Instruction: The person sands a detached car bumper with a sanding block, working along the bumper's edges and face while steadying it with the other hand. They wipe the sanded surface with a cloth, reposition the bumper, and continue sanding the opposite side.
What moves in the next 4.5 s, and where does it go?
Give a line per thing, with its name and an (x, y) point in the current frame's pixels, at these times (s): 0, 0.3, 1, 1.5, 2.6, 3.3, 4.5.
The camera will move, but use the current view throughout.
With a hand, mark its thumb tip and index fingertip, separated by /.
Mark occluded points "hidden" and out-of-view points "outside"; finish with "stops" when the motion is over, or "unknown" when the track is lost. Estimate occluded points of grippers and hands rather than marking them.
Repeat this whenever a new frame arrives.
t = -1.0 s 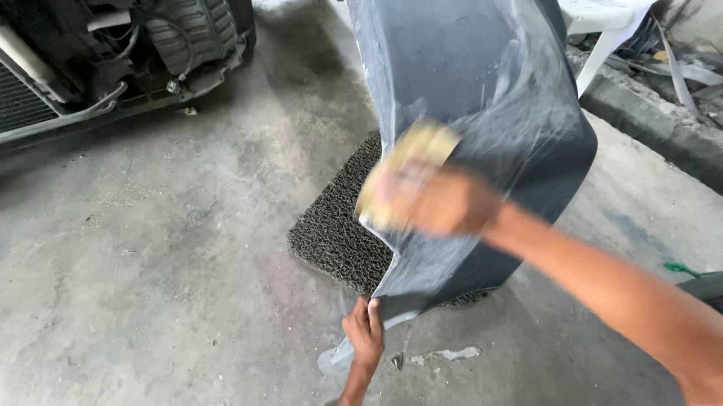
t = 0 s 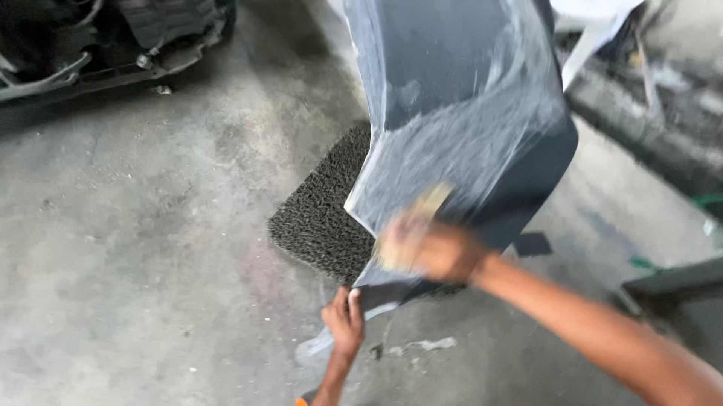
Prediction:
yellow sanding block: (413, 228) (448, 182) (480, 137) (388, 188) (509, 138) (513, 114) (448, 229)
gray car bumper: (458, 141) (456, 144) (437, 130) (431, 138) (415, 145) (423, 135) (417, 142)
left hand: (354, 293)/(353, 304) (350, 299)/(343, 293) (340, 288)/(341, 303) (339, 289)/(338, 305) (341, 307)/(329, 295) (336, 288)/(338, 300) (334, 294)/(335, 309)
right hand: (422, 241)/(404, 230) (404, 276)/(392, 277) (451, 161)/(454, 132) (383, 209)/(375, 194) (471, 176)/(482, 149) (477, 148)/(483, 116) (436, 238)/(438, 222)

